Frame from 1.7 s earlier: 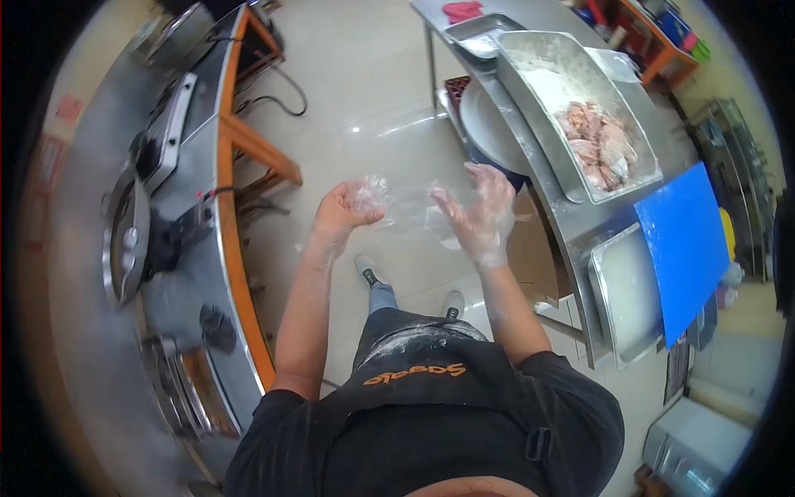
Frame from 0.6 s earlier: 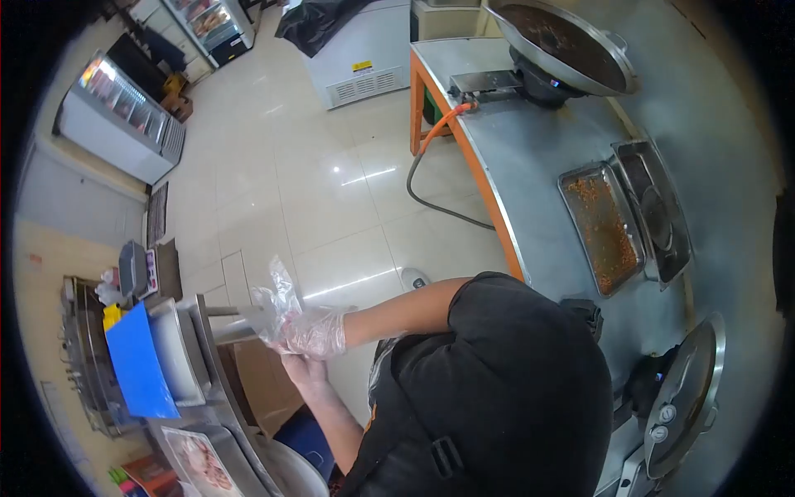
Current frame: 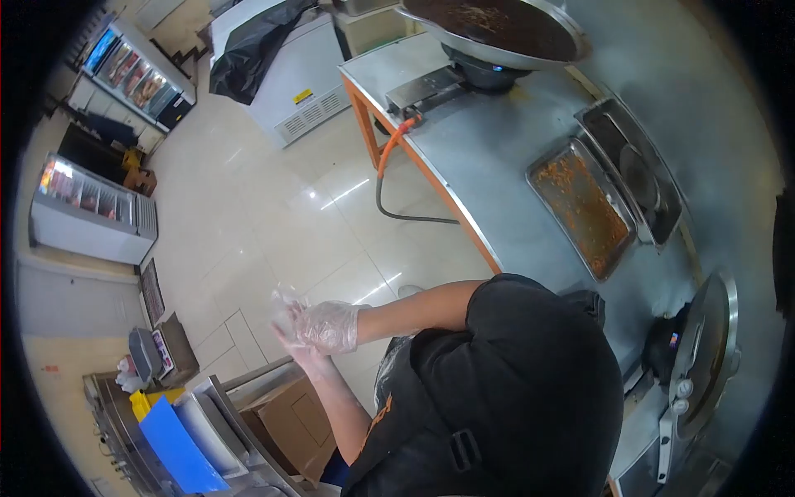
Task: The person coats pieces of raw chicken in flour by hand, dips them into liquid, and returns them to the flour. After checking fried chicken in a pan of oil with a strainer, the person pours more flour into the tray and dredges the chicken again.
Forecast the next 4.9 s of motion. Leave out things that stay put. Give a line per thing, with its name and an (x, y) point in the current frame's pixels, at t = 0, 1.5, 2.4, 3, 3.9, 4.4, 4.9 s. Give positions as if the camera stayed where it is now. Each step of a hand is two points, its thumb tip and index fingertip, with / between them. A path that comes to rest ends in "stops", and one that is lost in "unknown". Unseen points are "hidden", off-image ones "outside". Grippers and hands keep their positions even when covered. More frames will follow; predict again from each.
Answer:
blue cutting board: (179, 450) (179, 450) (179, 450) (179, 450) (187, 449) outside outside
left hand: (280, 325)/(296, 302) (331, 278)/(339, 267) outside outside outside outside outside
right hand: (321, 342)/(318, 334) (323, 304)/(325, 292) outside outside (202, 430)/(204, 426) outside/(213, 492) outside

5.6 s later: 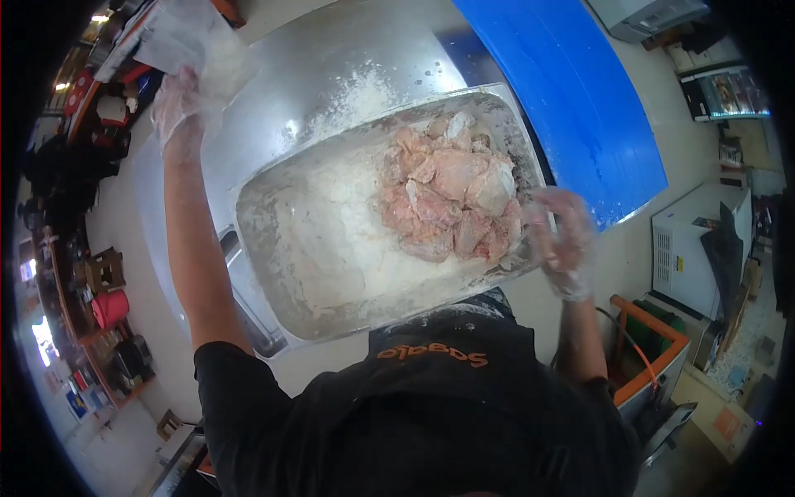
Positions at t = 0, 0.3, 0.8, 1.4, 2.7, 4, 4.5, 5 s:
clear plastic bag of flour: (193, 47) (416, 101) (595, 150) (590, 160) (241, 106) (246, 120) stops
left hand: (192, 68)/(183, 79) (299, 68)/(322, 49) (371, 206)/(354, 146) (460, 125)/(463, 122) (144, 18)/(166, 2) (405, 135)/(421, 140) (304, 161)/(322, 159) (332, 220)/(353, 226)
right hand: (531, 217)/(541, 200) (486, 196)/(458, 125) (635, 202)/(653, 167) (653, 197)/(686, 147) (547, 238)/(537, 201) (550, 191)/(552, 169) (547, 194)/(546, 168) (543, 197)/(545, 169)

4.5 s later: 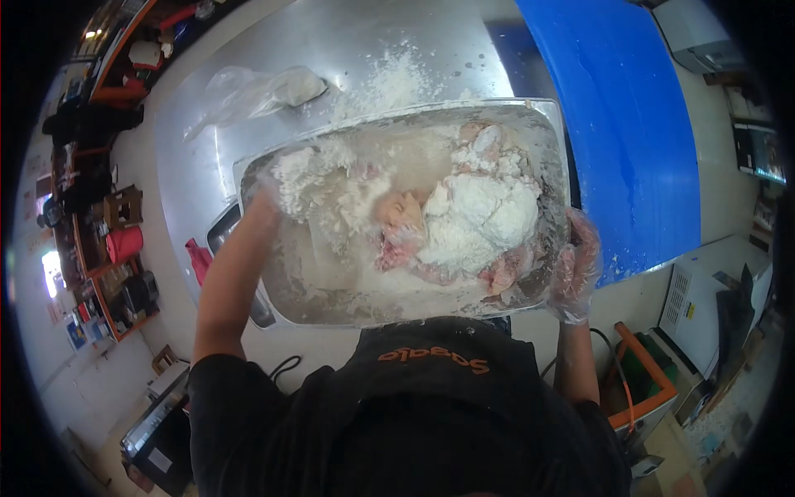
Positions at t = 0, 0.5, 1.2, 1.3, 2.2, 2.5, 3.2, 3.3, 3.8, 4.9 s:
pile of raw chicken pieces: (462, 214) (451, 213) (444, 215) (443, 213) (474, 211) (457, 235) (414, 223) (412, 234) (373, 221) (415, 225)
left hand: (313, 152)/(335, 150) (339, 212)/(361, 220) (355, 219)/(373, 200) (340, 222)/(358, 213) (505, 150)/(517, 147) (422, 153)/(426, 151) (356, 216)/(395, 231) (357, 220)/(399, 233) (300, 211)/(285, 186) (354, 220)/(377, 229)
right hand: (568, 249)/(575, 217) (563, 251)/(574, 217) (570, 262)/(579, 222) (569, 262)/(578, 221) (575, 263)/(580, 223) (556, 248)/(564, 214) (450, 200)/(458, 191) (434, 221)/(443, 212) (456, 189)/(450, 157) (454, 188)/(458, 182)

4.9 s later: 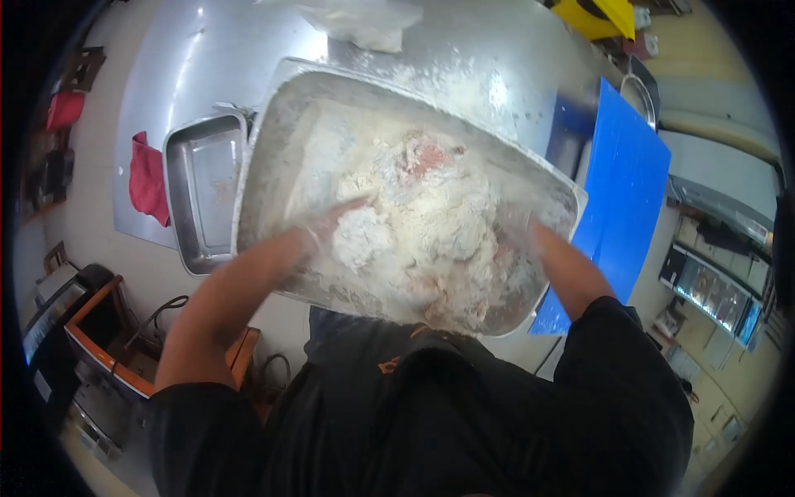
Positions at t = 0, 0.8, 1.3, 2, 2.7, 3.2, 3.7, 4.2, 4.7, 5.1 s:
pile of raw chicken pieces: (425, 230) (411, 224) (434, 243) (425, 231) (398, 206) (403, 224) (420, 231) (409, 216) (396, 214) (401, 235)
left hand: (368, 199)/(375, 214) (330, 139)/(318, 127) (405, 202)/(426, 172) (381, 192)/(396, 205) (337, 103)/(337, 114) (334, 184)/(320, 177) (371, 201)/(381, 205) (322, 133)/(312, 116) (345, 111)/(357, 121) (350, 148)/(354, 153)
right hand: (472, 213)/(470, 206) (498, 189)/(494, 177) (499, 199)/(494, 196) (463, 229)/(440, 225) (481, 156)/(473, 150) (504, 184)/(501, 187) (480, 234)/(452, 215) (516, 252)/(521, 231) (492, 173)/(481, 166) (485, 216)/(482, 191)

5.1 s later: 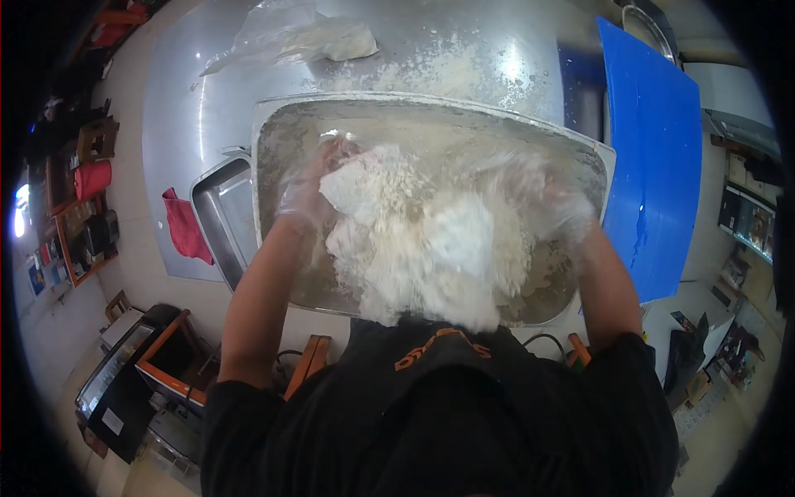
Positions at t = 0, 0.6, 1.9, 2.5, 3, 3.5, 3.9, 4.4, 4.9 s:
pile of raw chicken pieces: (420, 236) (438, 230) (436, 243) (432, 243) (419, 225) (438, 208) (435, 222) stops
left hand: (349, 163)/(360, 163) (412, 227)/(426, 221) (351, 164)/(357, 154) (376, 208)/(400, 207) (366, 262)/(371, 209) (379, 140)/(405, 135) (356, 197)/(357, 192) (367, 234)/(385, 223) (326, 180)/(316, 153)
right hand: (502, 200)/(497, 172) (492, 237)/(484, 218) (510, 175)/(501, 162) (464, 210)/(447, 222) (538, 214)/(510, 196) (474, 151)/(471, 148) (513, 194)/(511, 181) (465, 217)/(444, 208) (551, 204)/(546, 193)

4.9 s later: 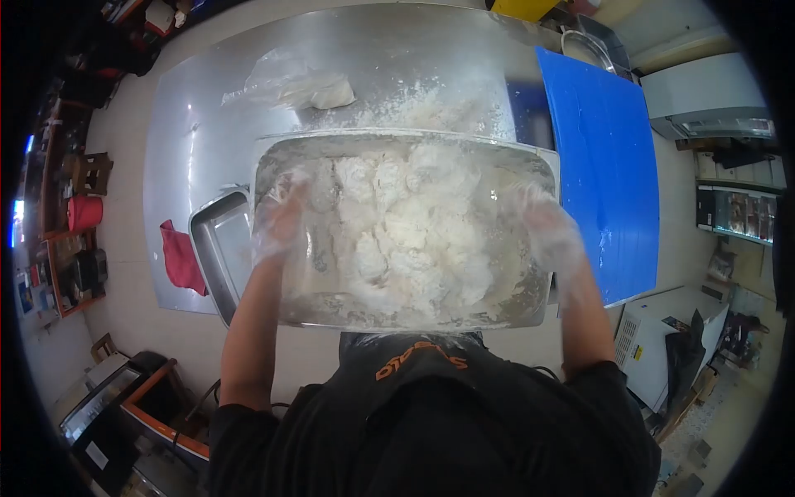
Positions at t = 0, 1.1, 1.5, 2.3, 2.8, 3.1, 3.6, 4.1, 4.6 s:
pile of raw chicken pieces: (414, 230) (414, 230) (414, 230) (418, 245) (399, 247) (407, 232) (402, 238) (417, 246) (398, 224)
left hand: (314, 207)/(305, 186) (318, 196)/(311, 184) (310, 217)/(300, 208) (381, 233)/(401, 231) (359, 278)/(359, 251) (332, 234)/(324, 212) (381, 237)/(394, 224) (385, 263)/(393, 204) (342, 151)/(361, 152)
right hand: (507, 209)/(502, 203) (432, 125)/(432, 97) (457, 96)/(437, 72) (447, 231)/(439, 231) (479, 245)/(460, 229) (488, 223)/(493, 208) (428, 250)/(415, 244) (473, 272)/(452, 229) (467, 170)/(467, 172)

